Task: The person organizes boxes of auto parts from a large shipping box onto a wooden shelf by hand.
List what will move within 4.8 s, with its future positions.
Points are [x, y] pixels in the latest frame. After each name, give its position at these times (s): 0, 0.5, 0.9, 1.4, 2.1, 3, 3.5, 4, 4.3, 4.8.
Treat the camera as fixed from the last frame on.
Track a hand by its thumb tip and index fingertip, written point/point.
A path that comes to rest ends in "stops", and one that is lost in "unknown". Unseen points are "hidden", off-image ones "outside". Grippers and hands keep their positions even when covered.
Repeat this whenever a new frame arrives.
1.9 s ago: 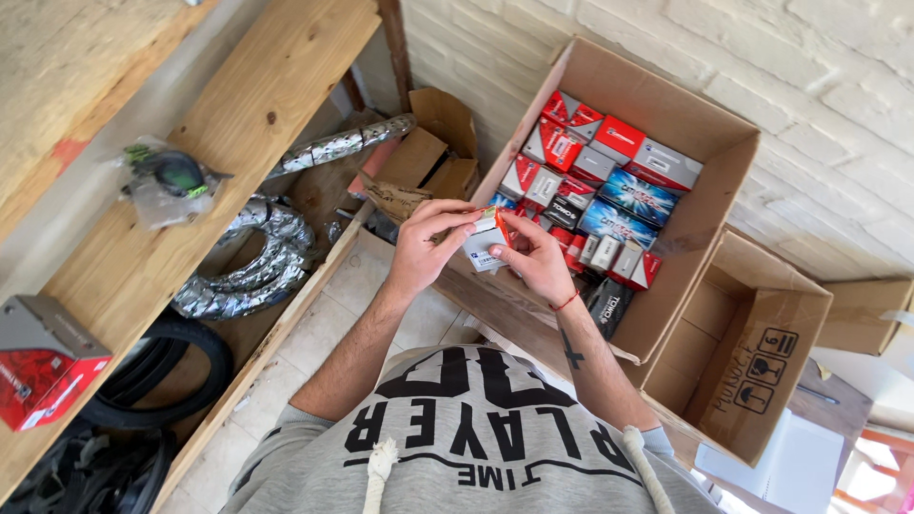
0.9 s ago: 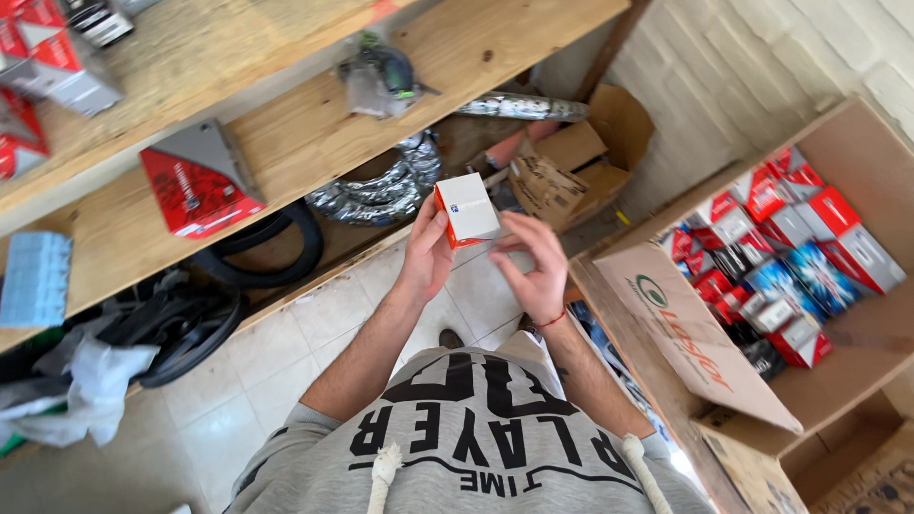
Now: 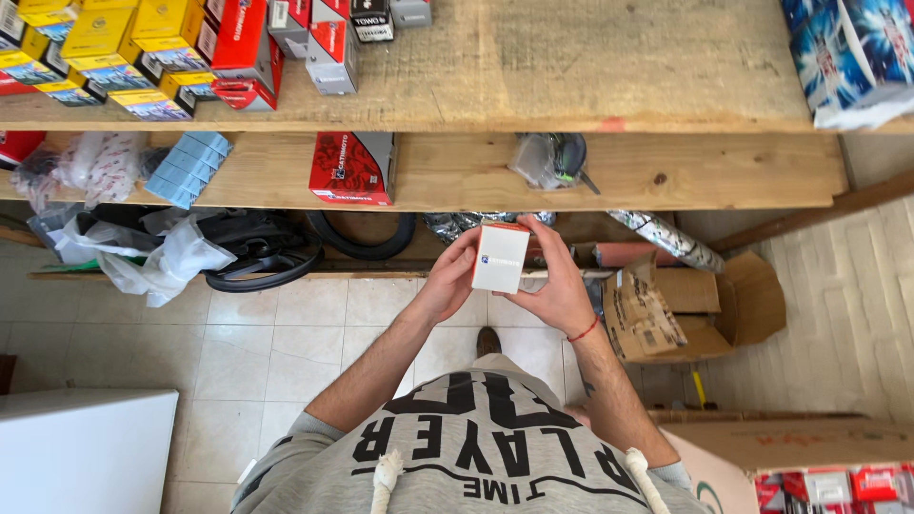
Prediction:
small white and red parts box: [501, 258] [489, 181] [482, 129] [464, 74] outside outside outside outside outside hidden
left hand: [472, 248]/[488, 227] [431, 205]/[445, 192] [384, 334]/[380, 344] [350, 265]/[362, 268] [378, 257]/[381, 266] [393, 256]/[392, 262] [384, 250]/[385, 255] [371, 261]/[371, 266] [405, 264]/[402, 270] [559, 365]/[562, 367]
right hand: [494, 289]/[529, 214] [485, 211]/[511, 142] [482, 157]/[499, 84] [460, 109]/[478, 29] [475, 5]/outside [471, 8]/outside [492, 50]/[486, 31] [544, 291]/[546, 287] [477, 442]/[475, 444] outside

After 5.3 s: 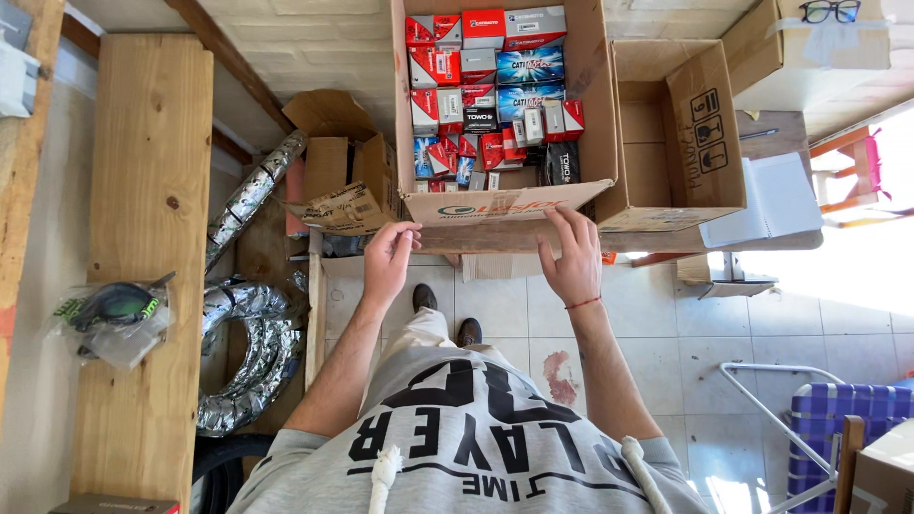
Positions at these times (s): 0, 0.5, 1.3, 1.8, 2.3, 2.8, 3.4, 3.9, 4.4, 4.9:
grey and red parts box with barcode label: [450, 109] [450, 109] [450, 109] [450, 109] [448, 103] [476, 50] [469, 47] [487, 72] [478, 71] [469, 89]
dark pen: hidden [384, 140] [392, 76] [388, 73] [387, 74] hidden hidden hidden hidden hidden
left hand: [408, 233]/[421, 227] [392, 130]/[403, 122] [397, 74]/[394, 50] [393, 70]/[391, 48] [392, 75]/[390, 50] [437, 47]/[437, 35] [472, 76]/[443, 31] [471, 66]/[439, 24] [477, 86]/[467, 43] [438, 40]/[450, 26]
right hand: [541, 235]/[544, 210] [537, 211]/[535, 213] [544, 155]/[542, 145] [453, 121]/[449, 58] [451, 127]/[451, 84] [473, 84]/[483, 17] [479, 99]/[521, 20] [500, 93]/[499, 57] [483, 109]/[489, 44] [481, 129]/[489, 68]

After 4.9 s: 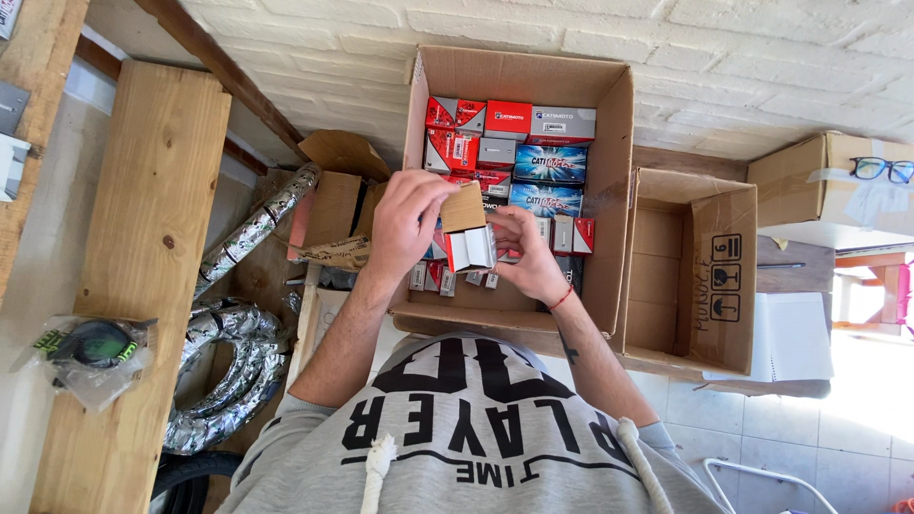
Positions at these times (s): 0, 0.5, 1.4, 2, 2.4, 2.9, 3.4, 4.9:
grey and red parts box with barcode label: [470, 240] [478, 221] [483, 222] [490, 220] [496, 212] [492, 218] [498, 210] [509, 193]
round metal part in plastic wrap: hidden hidden hidden hidden hidden [489, 219] hidden [457, 191]
left hand: [443, 194]/[457, 186] [474, 250]/[467, 196] [484, 235]/[476, 180] [459, 211]/[478, 180] [457, 221]/[487, 228] [453, 218]/[488, 187] [485, 216]/[498, 202] [439, 186]/[443, 182]
right hand: [480, 268]/[498, 208] [504, 245]/[507, 199] [500, 225]/[495, 203] [504, 221]/[498, 194] [510, 208]/[505, 199] [508, 223]/[525, 169] [495, 215]/[504, 181] [514, 202]/[530, 177]

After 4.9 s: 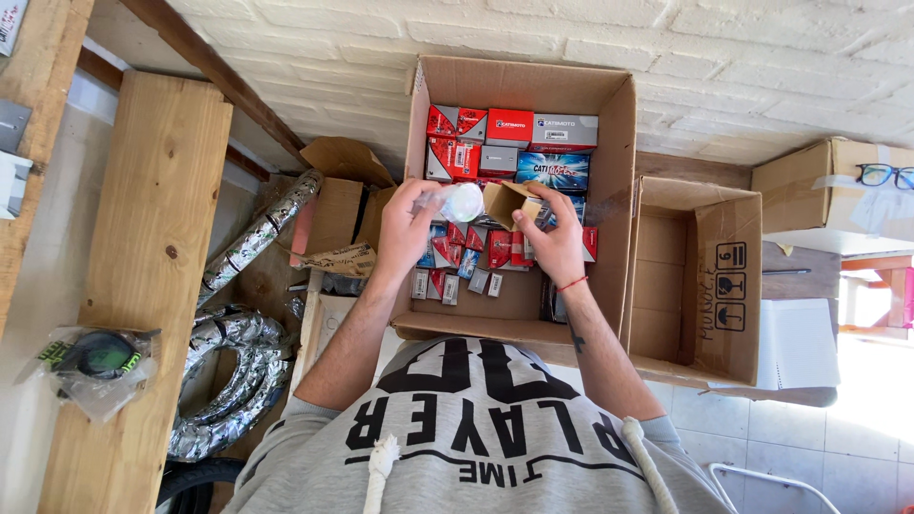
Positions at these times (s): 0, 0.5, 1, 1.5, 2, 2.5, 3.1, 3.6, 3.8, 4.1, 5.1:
grey and red parts box with barcode label: [511, 206] [513, 220] [508, 218] [494, 222] [494, 218] [494, 225] [487, 222] [488, 224] [492, 219] [491, 218] [468, 252]
round metal part in plastic wrap: [458, 203] [455, 204] [474, 208] [487, 219] [490, 218] [489, 223] hidden hidden hidden hidden hidden
left hand: [441, 198]/[445, 194] [436, 205]/[446, 204] [470, 212]/[463, 218] [476, 217]/[470, 215] [479, 228]/[481, 218] [473, 222]/[459, 198] [477, 237]/[472, 209] [472, 219]/[479, 212] [473, 229]/[488, 218] [498, 263]/[490, 196] [434, 264]/[432, 231]
right hand: [516, 213]/[532, 187] [522, 212]/[528, 204] [502, 220]/[511, 193] [497, 223]/[497, 195] [500, 216]/[500, 194] [499, 216]/[495, 197] [486, 231]/[493, 199] [485, 253]/[500, 199] [487, 243]/[505, 195] [496, 231]/[517, 193] [492, 276]/[509, 255]

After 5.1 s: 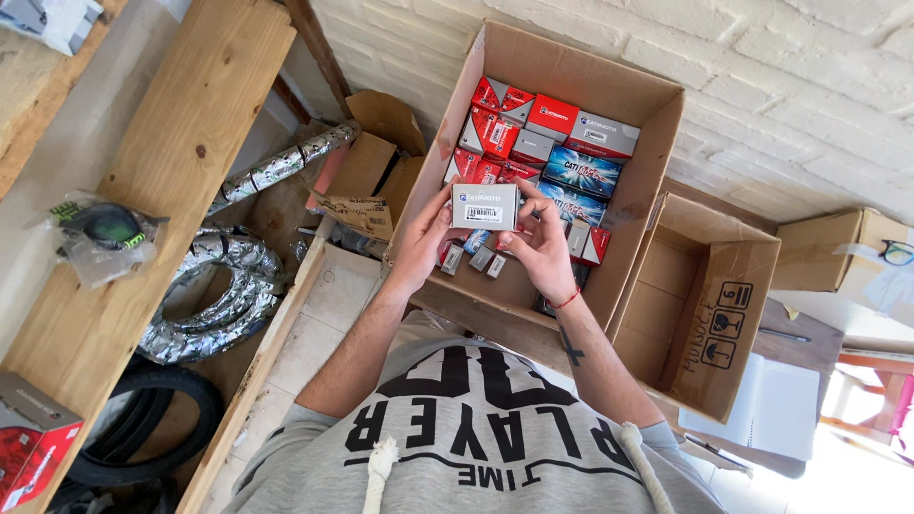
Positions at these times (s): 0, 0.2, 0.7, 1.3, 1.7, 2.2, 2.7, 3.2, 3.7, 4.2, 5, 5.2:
grey and red parts box with barcode label: [484, 207] [473, 220] [398, 253] [290, 392] [216, 439] [71, 473] outside outside outside outside outside outside
left hand: [449, 210]/[456, 179] [438, 224]/[447, 190] [355, 264]/[366, 228] [240, 453]/[243, 438] outside outside outside outside outside outside outside outside
right hand: [501, 235]/[523, 219] [485, 247]/[508, 233] [409, 291]/[434, 269] [299, 403]/[300, 360] [218, 452]/[209, 401] [55, 459]/[44, 446] outside outside outside outside [256, 422]/[277, 403] [316, 427]/[326, 428]

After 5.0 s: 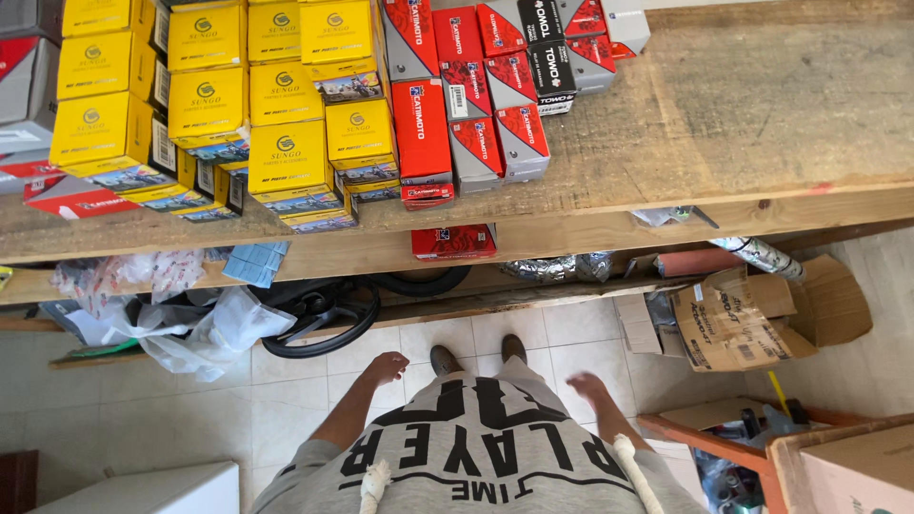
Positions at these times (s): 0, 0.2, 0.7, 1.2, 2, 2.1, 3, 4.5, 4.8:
large cardboard shipping box: [864, 478] [864, 478] [864, 478] [864, 478] outside outside outside stops
left hand: [413, 357]/[413, 358] [409, 339]/[410, 346] [472, 385]/[470, 384] [626, 425]/[627, 425] outside outside outside outside outside
right hand: [557, 380]/[567, 380] [577, 433]/[578, 440] [570, 421]/[569, 416] outside outside outside outside outside outside

